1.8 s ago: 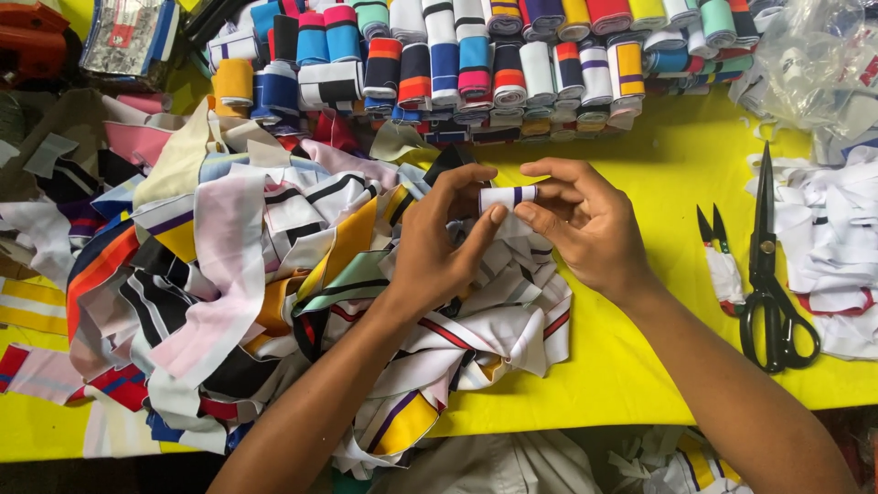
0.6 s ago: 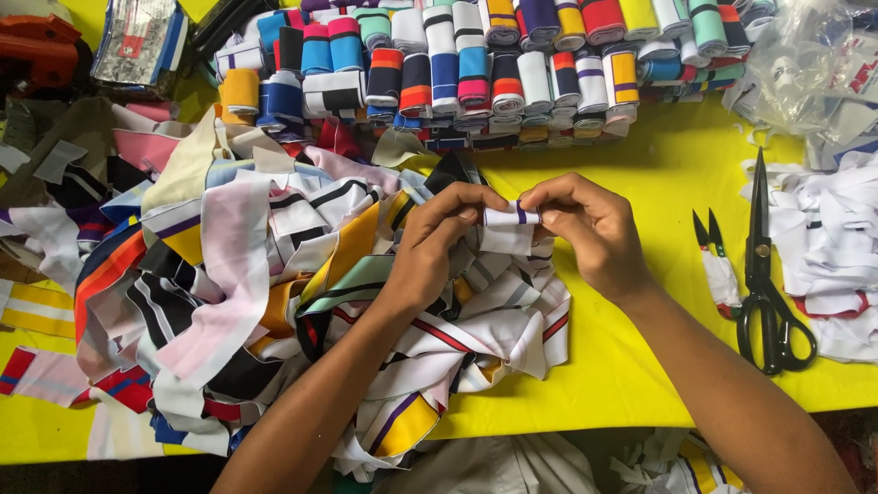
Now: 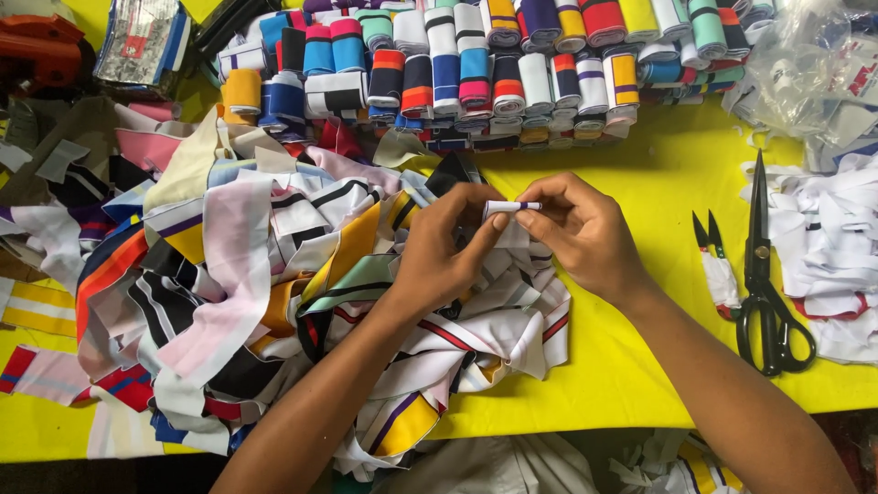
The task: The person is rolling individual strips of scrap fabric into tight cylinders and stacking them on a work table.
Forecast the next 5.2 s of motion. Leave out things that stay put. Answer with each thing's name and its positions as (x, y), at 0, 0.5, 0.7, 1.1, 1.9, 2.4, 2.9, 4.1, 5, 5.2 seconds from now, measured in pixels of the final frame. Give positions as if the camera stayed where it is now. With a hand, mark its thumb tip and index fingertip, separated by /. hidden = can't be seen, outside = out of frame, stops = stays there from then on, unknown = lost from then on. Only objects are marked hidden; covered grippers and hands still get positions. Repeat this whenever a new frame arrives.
left hand: (502, 217)/(505, 196) (495, 213)/(505, 197) (466, 209)/(499, 203) (500, 214)/(505, 199) (501, 216)/(504, 198) (488, 214)/(506, 200) (500, 211)/(508, 195) (490, 202)/(493, 185) (476, 199)/(497, 192) (498, 210)/(506, 193)
right hand: (526, 218)/(525, 196) (526, 212)/(523, 190) (535, 215)/(522, 202) (524, 214)/(515, 182) (526, 213)/(521, 198) (534, 215)/(527, 196) (527, 209)/(516, 189) (516, 216)/(499, 174) (539, 214)/(526, 197) (533, 204)/(515, 182)

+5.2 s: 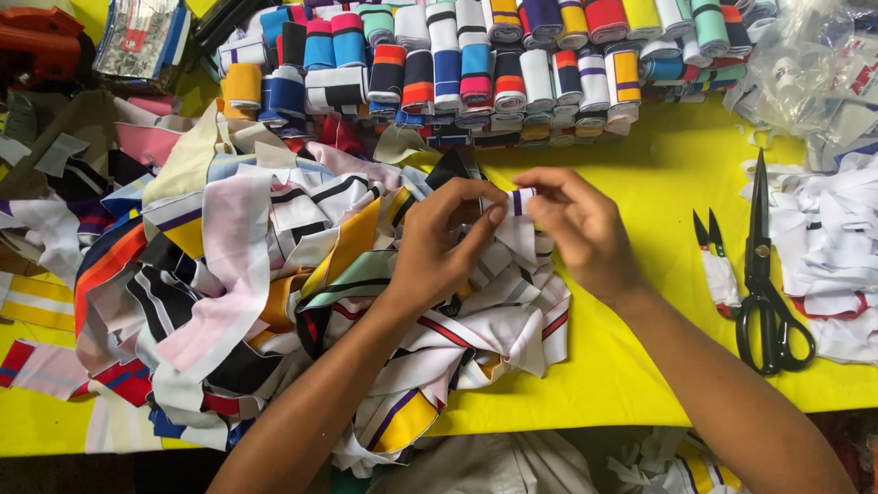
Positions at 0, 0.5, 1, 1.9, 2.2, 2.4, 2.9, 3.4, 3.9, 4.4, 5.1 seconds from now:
white fabric strip with purple stripe: (512, 204) (509, 201) (513, 200) (511, 206) (514, 199) (513, 200) (512, 201) (516, 211) (509, 197) (500, 191) (598, 163)
left hand: (499, 207)/(507, 190) (501, 207)/(506, 189) (498, 212)/(506, 192) (498, 208)/(497, 171) (499, 210)/(504, 192) (501, 211)/(506, 195) (501, 212)/(501, 196) (472, 204)/(501, 192) (498, 208)/(505, 191) (488, 200)/(493, 182) (537, 259)/(513, 261)
right hand: (534, 201)/(517, 179) (522, 206)/(516, 193) (530, 208)/(525, 187) (529, 206)/(530, 185) (532, 201)/(532, 178) (529, 205)/(528, 181) (526, 211)/(520, 188) (537, 211)/(531, 194) (526, 210)/(522, 177) (521, 217)/(513, 177) (621, 177)/(638, 153)

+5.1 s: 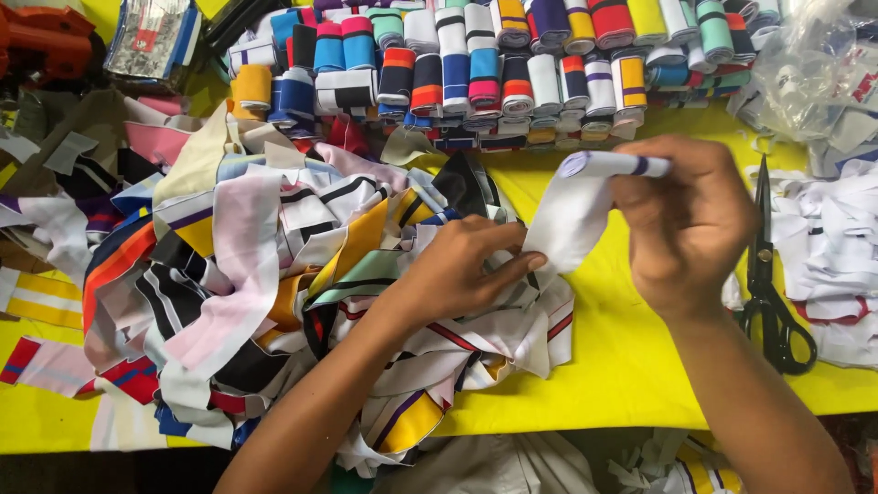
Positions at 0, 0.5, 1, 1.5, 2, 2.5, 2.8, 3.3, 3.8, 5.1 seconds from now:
white fabric strip with purple stripe: (604, 167) (572, 171) (512, 205) (511, 214) (504, 209) (504, 207) (508, 214) (502, 211) (502, 206) (510, 210)
left hand: (542, 261)/(518, 263) (540, 284)/(503, 298) (501, 215)/(505, 193) (478, 229)/(501, 200) (496, 213)/(497, 190) (497, 215)/(503, 196) (492, 221)/(508, 202) (503, 219)/(503, 193) (497, 210)/(502, 197) (497, 219)/(503, 200)
right hand: (626, 181)/(642, 157) (590, 181)/(597, 156) (524, 215)/(526, 192) (537, 217)/(526, 198) (523, 216)/(517, 195) (516, 217)/(512, 192) (526, 216)/(515, 196) (524, 212)/(512, 195) (519, 208)/(500, 190) (524, 212)/(518, 193)

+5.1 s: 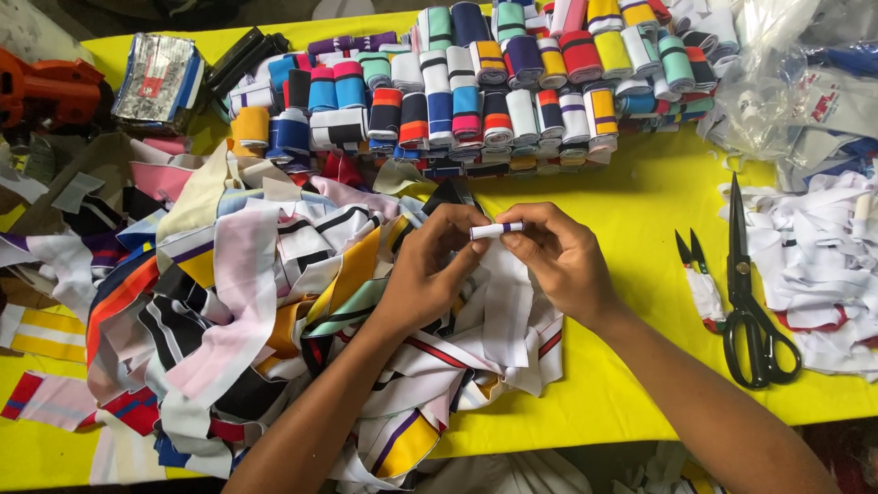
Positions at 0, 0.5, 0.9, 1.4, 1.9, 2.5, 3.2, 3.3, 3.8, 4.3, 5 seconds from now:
left hand: (482, 241)/(487, 223) (483, 242)/(487, 223) (484, 235)/(488, 217) (484, 238)/(491, 218) (476, 255)/(481, 214) (483, 241)/(479, 223) (471, 234)/(478, 216) (446, 217)/(473, 214) (483, 243)/(478, 201) (481, 241)/(479, 222) (477, 242)/(480, 220)

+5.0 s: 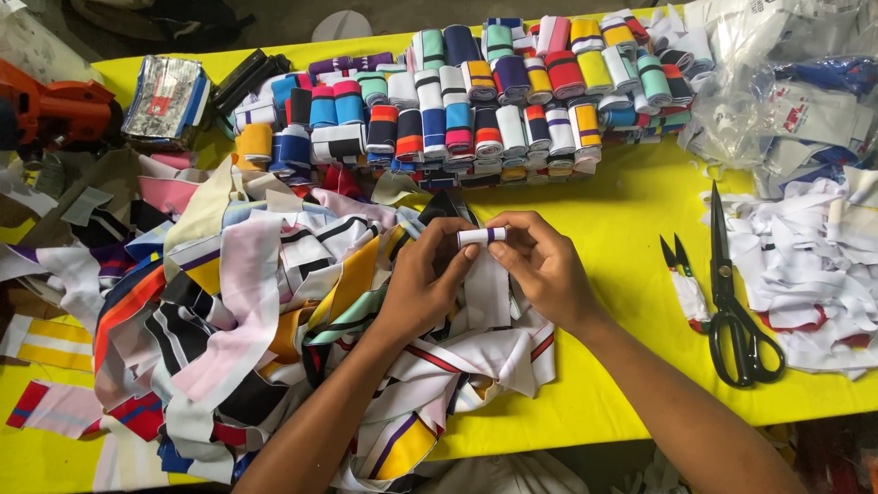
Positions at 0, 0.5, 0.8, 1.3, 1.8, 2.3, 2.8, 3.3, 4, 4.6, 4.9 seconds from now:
left hand: (472, 250)/(474, 229) (445, 233)/(471, 221) (475, 246)/(477, 229) stops

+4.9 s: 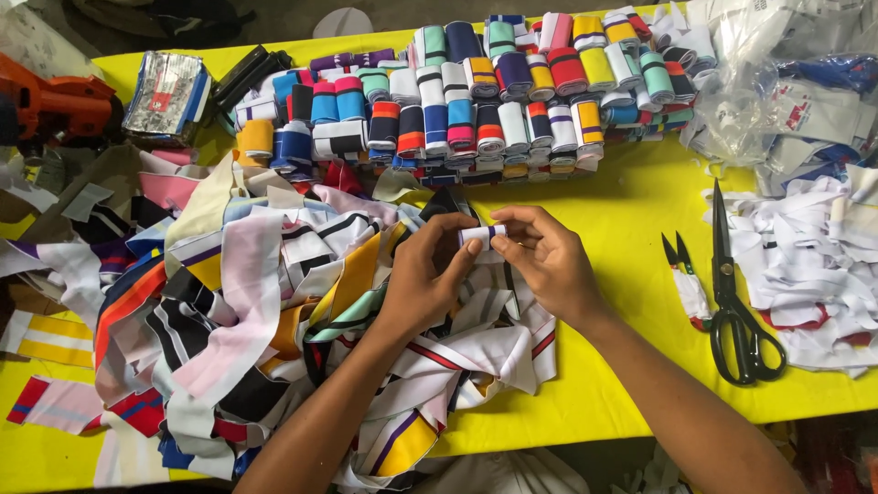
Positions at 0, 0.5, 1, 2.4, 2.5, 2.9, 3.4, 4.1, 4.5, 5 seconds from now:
white fabric strip with purple stripe: (483, 237) (483, 237) (481, 237) (481, 118) (481, 121) stops
white fabric strip with dark gray stripe: (510, 287) (510, 287) (510, 287) (510, 287) (510, 287) (510, 287) (510, 287) (510, 287) (511, 285) (530, 260)
left hand: (478, 241)/(475, 222) (482, 247)/(479, 226) (481, 255)/(475, 218) (474, 199)/(477, 164) (472, 196)/(480, 158) (475, 199)/(481, 148) (469, 204)/(477, 149) (479, 272)/(483, 254) (479, 264)/(481, 258) (506, 283)/(507, 251)
right hand: (499, 242)/(497, 215) (500, 244)/(492, 229) (500, 248)/(490, 226) (484, 92)/(480, 91) (479, 100)/(478, 98) (486, 123)/(482, 114) (484, 138)/(481, 121) (514, 204)/(487, 183) (489, 273)/(484, 263) (566, 228)/(549, 229)

